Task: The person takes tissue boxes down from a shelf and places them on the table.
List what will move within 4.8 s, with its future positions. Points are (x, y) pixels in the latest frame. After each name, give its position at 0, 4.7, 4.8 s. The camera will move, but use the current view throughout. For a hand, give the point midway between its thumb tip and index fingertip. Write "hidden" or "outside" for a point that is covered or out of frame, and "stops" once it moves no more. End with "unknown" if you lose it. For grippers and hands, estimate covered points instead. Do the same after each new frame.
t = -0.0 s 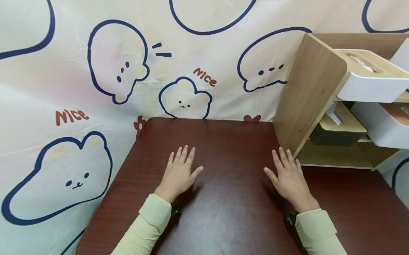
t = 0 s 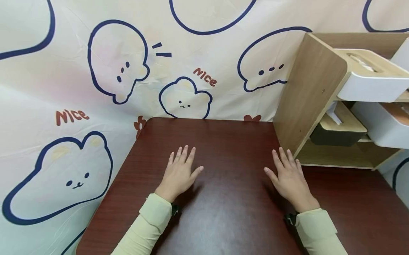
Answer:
wooden shelf unit: (342, 106) (320, 109) (316, 109)

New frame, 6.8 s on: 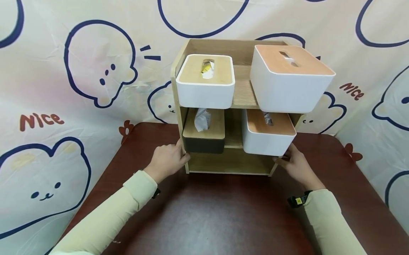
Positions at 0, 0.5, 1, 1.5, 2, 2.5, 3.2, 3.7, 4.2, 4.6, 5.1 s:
left hand: (182, 148) (176, 151) (181, 147) (183, 154) stops
right hand: (273, 148) (267, 148) (267, 147) (268, 149) (286, 143) (311, 108) (313, 78) (300, 80) (295, 84) (289, 85) (285, 87)

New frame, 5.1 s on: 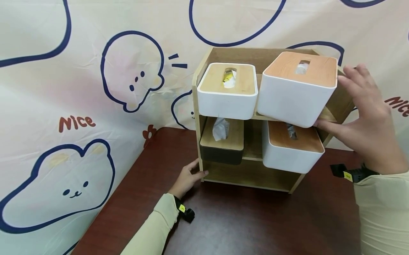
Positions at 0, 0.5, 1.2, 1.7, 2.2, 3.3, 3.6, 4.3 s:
right hand: (326, 99) (323, 98) (322, 99) (319, 97) (318, 96) (317, 102) (316, 104) (328, 101)

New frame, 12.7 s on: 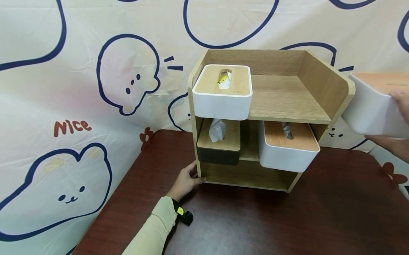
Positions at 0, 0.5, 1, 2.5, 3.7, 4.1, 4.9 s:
right hand: (382, 117) (376, 122) (368, 129) (350, 151) (338, 164) (337, 168) (331, 174)

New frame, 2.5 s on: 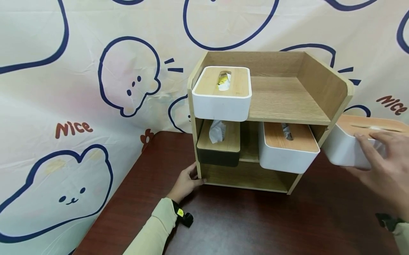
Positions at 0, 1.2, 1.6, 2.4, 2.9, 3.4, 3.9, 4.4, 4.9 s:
right hand: (350, 152) (338, 165) (337, 168) (331, 175) (325, 179) (323, 178) (321, 179) stops

